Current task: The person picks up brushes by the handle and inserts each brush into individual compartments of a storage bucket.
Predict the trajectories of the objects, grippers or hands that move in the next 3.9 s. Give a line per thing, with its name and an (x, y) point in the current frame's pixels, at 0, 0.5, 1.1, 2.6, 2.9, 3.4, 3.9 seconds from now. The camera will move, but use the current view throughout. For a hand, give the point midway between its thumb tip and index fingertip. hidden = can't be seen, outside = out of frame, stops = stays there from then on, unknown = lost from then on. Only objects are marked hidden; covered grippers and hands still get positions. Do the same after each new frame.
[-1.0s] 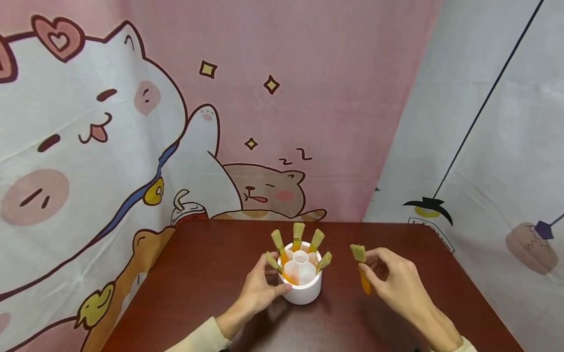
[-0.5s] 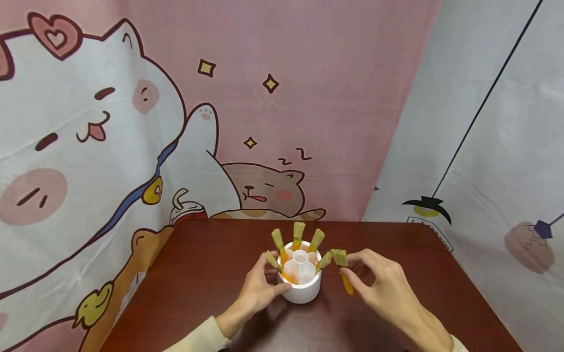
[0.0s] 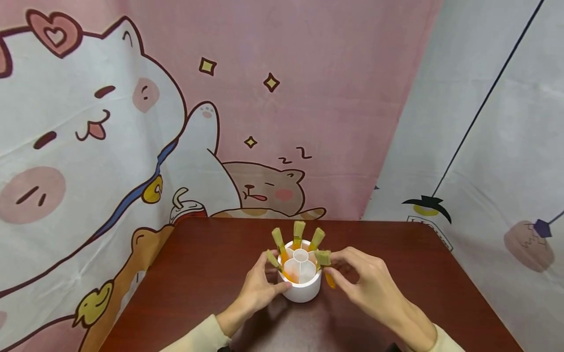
brush with orange handle: (326, 269) (316, 265) (308, 264) (299, 278) stops
right hand: (332, 270) (323, 267) (316, 269) (310, 281) (311, 282) (312, 280) (317, 277)

